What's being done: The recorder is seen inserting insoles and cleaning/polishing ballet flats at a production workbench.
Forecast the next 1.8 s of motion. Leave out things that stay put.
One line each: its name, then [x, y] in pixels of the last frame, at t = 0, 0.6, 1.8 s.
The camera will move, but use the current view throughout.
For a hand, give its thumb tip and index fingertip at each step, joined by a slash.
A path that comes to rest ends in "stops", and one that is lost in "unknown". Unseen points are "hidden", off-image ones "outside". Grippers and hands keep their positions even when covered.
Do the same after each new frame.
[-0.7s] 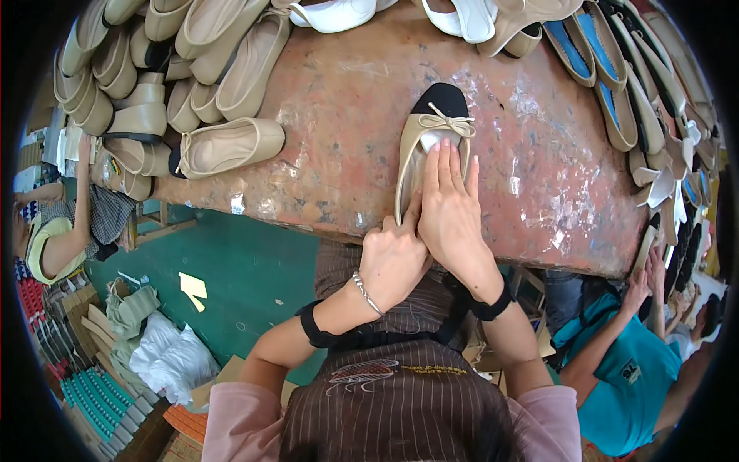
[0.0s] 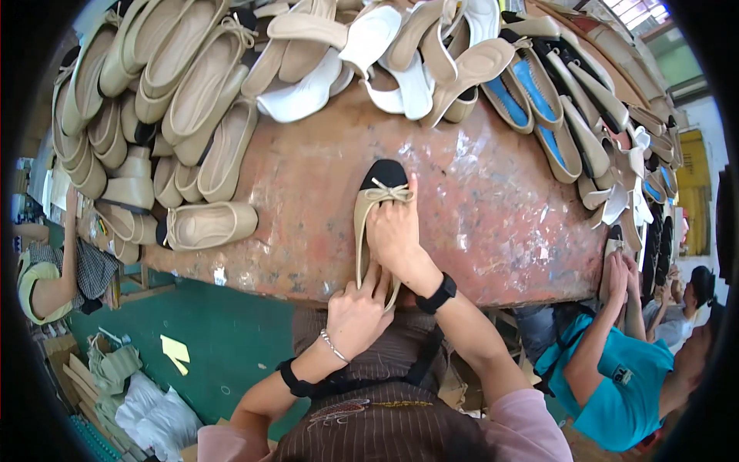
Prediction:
beige ballet flat with black toe and bow: [381, 231] [285, 197] [285, 197]
beige insole with white underside: [468, 73] [466, 75] [565, 259]
left hand: [380, 310]/[381, 273] [370, 228]/[366, 182] [497, 269]/[528, 232]
right hand: [379, 224]/[383, 215] [462, 97]/[450, 82] [585, 265]/[589, 259]

